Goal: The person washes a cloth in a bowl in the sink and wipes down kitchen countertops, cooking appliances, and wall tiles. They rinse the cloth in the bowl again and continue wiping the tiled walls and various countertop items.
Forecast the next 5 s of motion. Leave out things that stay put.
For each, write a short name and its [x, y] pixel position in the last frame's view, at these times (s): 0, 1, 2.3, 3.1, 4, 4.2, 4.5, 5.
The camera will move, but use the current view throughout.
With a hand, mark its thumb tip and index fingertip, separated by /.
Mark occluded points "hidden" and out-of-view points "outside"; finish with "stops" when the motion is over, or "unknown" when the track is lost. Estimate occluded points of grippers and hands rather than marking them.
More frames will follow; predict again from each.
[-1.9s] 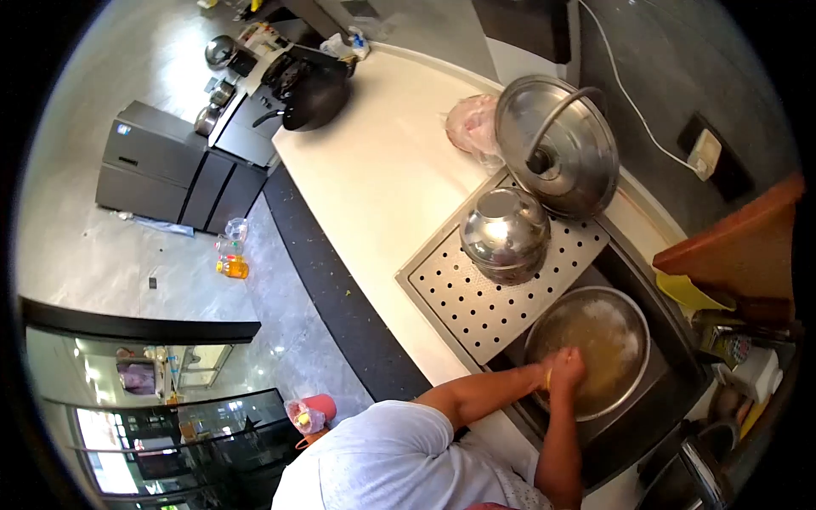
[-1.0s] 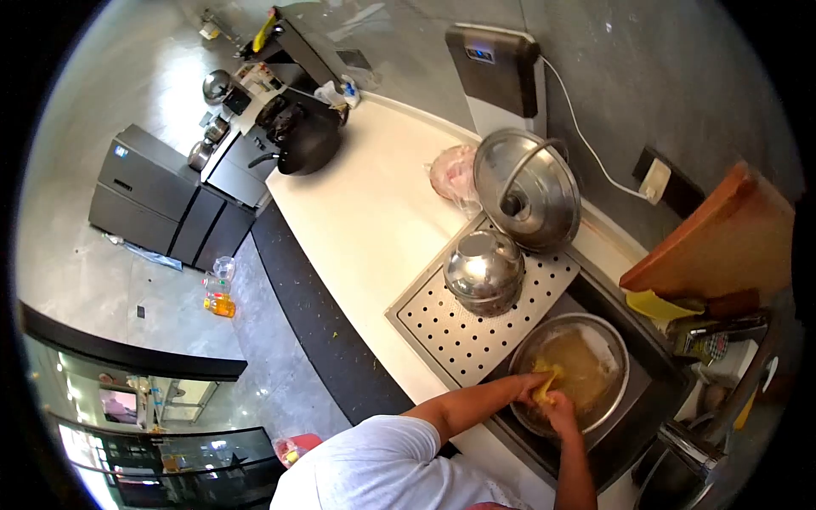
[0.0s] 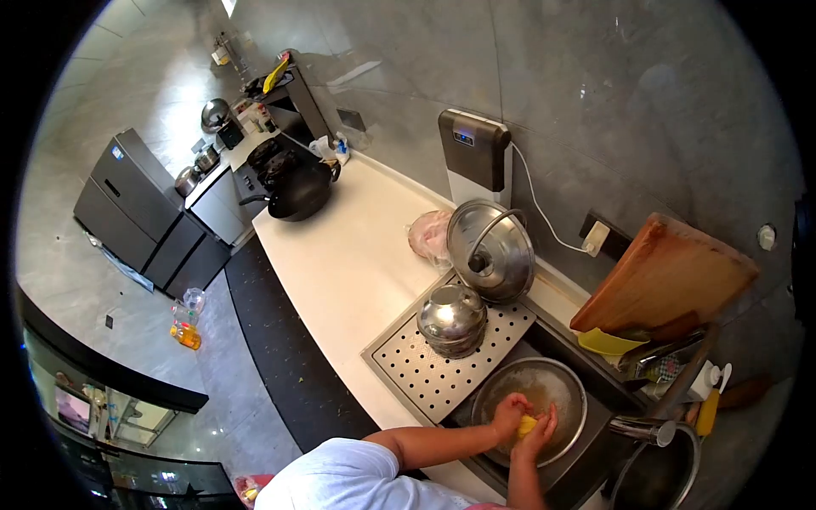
yellow cleaning cloth: [527, 426] hidden [277, 370] [205, 314] [179, 262] [182, 253] [188, 230] [195, 177]
left hand: [523, 405]/[527, 402] [501, 487]/[523, 487] [264, 380]/[270, 361] [197, 323]/[197, 321] [174, 264]/[176, 264] [176, 257]/[176, 258] [184, 234]/[184, 233] [192, 178]/[193, 178]
right hand: [545, 411]/[547, 401] [502, 424]/[499, 427] [287, 353]/[289, 354] [209, 304]/[212, 303] [185, 254]/[186, 254] [189, 243]/[189, 244] [195, 222]/[195, 221] [199, 175]/[198, 176]

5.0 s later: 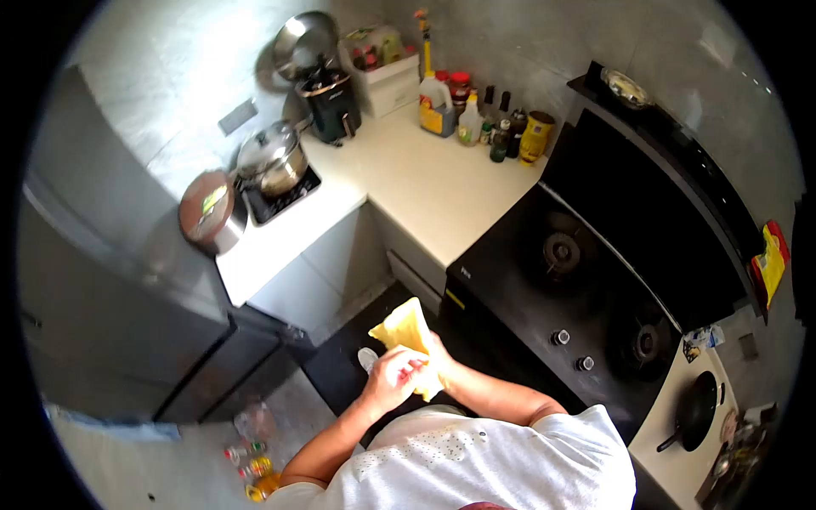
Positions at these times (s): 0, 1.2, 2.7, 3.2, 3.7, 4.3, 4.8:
yellow cleaning cloth: [408, 339] [623, 35] outside outside outside outside outside
left hand: [420, 362]/[419, 358] [392, 154]/[397, 147] [409, 161]/[409, 146] [406, 153]/[410, 143] stops
right hand: [413, 323]/[402, 319] [617, 19]/[623, 20] outside outside outside outside outside

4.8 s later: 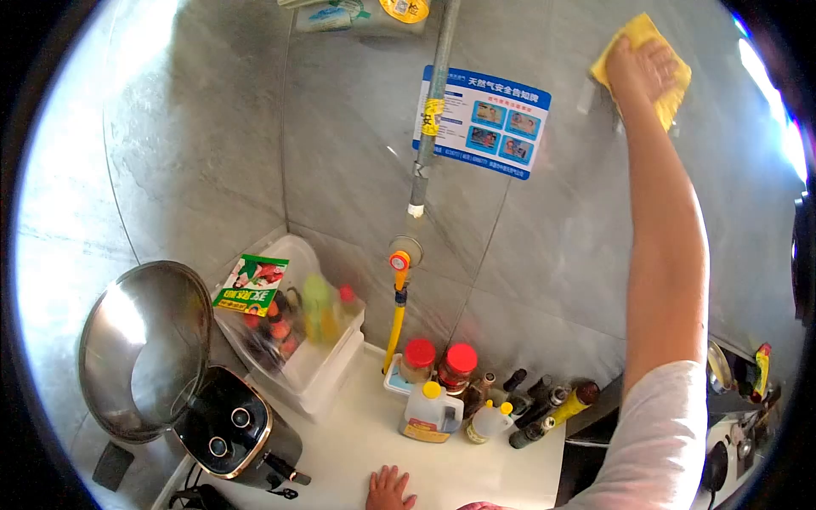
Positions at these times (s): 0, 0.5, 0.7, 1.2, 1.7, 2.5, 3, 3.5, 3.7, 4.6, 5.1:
yellow cleaning cloth: [644, 69] [499, 26] [421, 64] [467, 47] [479, 198] [444, 268] [418, 274] [443, 317] [484, 282] [481, 323] [621, 185]
right hand: [623, 35]/[653, 32] [440, 4]/outside [407, 73]/[390, 51] [434, 49]/[430, 22] [468, 221]/[451, 186] [427, 283]/[417, 265] [416, 285]/[417, 275] [440, 325]/[417, 319] [479, 304]/[459, 280] [474, 337]/[454, 322] [583, 179]/[601, 150]

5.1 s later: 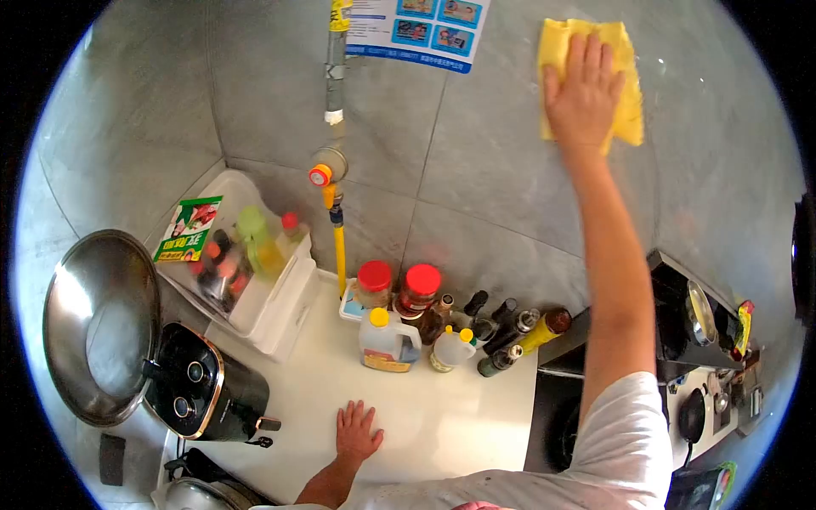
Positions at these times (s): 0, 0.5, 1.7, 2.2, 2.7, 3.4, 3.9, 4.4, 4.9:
yellow cleaning cloth: [590, 82] [506, 173] [416, 192] [701, 160] [633, 140] [625, 228] [702, 219] [599, 280] [567, 291]
right hand: [541, 73]/[562, 39] [487, 195]/[476, 159] [417, 206]/[398, 181] [695, 135]/[720, 131] [632, 141]/[642, 108] [598, 213]/[634, 201] [706, 201]/[716, 219] [595, 268]/[621, 268] [582, 282]/[575, 296]

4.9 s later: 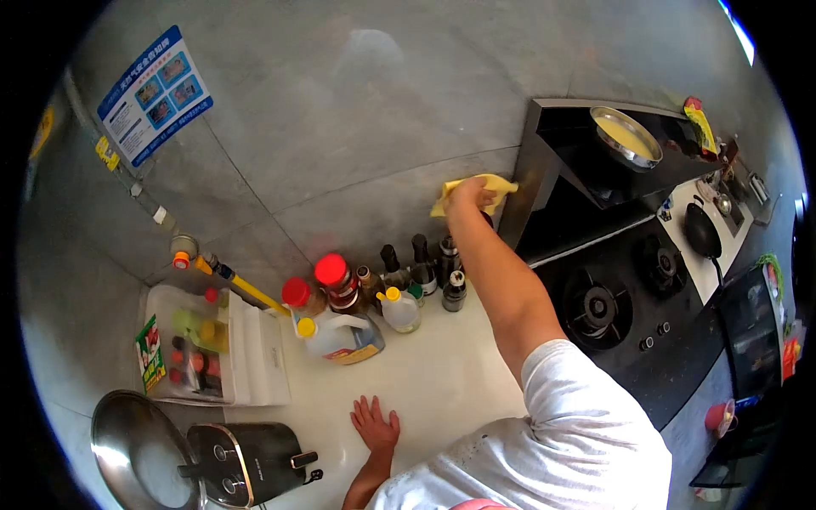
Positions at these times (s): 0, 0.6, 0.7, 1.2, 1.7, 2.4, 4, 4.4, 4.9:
yellow cleaning cloth: [474, 193] [469, 165] [421, 175] [447, 159] [351, 205] [448, 193] [442, 182] [289, 140] [133, 66]
right hand: [481, 176]/[488, 191] [458, 149]/[485, 151] [407, 168]/[439, 150] [429, 153]/[448, 133] [364, 219]/[332, 223] [449, 205]/[424, 206] [450, 195]/[427, 202] [303, 180]/[268, 173] [132, 107]/[109, 102]

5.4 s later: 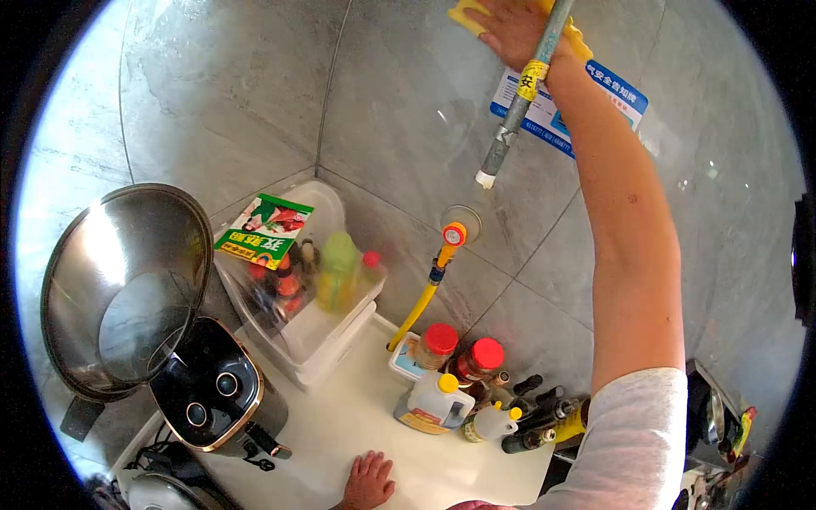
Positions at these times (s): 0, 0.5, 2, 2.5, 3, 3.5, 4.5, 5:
yellow cleaning cloth: [516, 20] [512, 66] [453, 283] [540, 351] outside outside [433, 94] outside
left hand: [393, 482]/[389, 461] [389, 481]/[387, 463] [389, 479]/[386, 462] [392, 481]/[389, 462] outside/[419, 500] outside outside [196, 490]/[200, 485]
right hand: [485, 34]/[477, 9] [497, 93]/[478, 68] [438, 295]/[430, 279] [548, 333]/[534, 328] [477, 493]/[437, 503] outside [420, 98]/[439, 68] outside

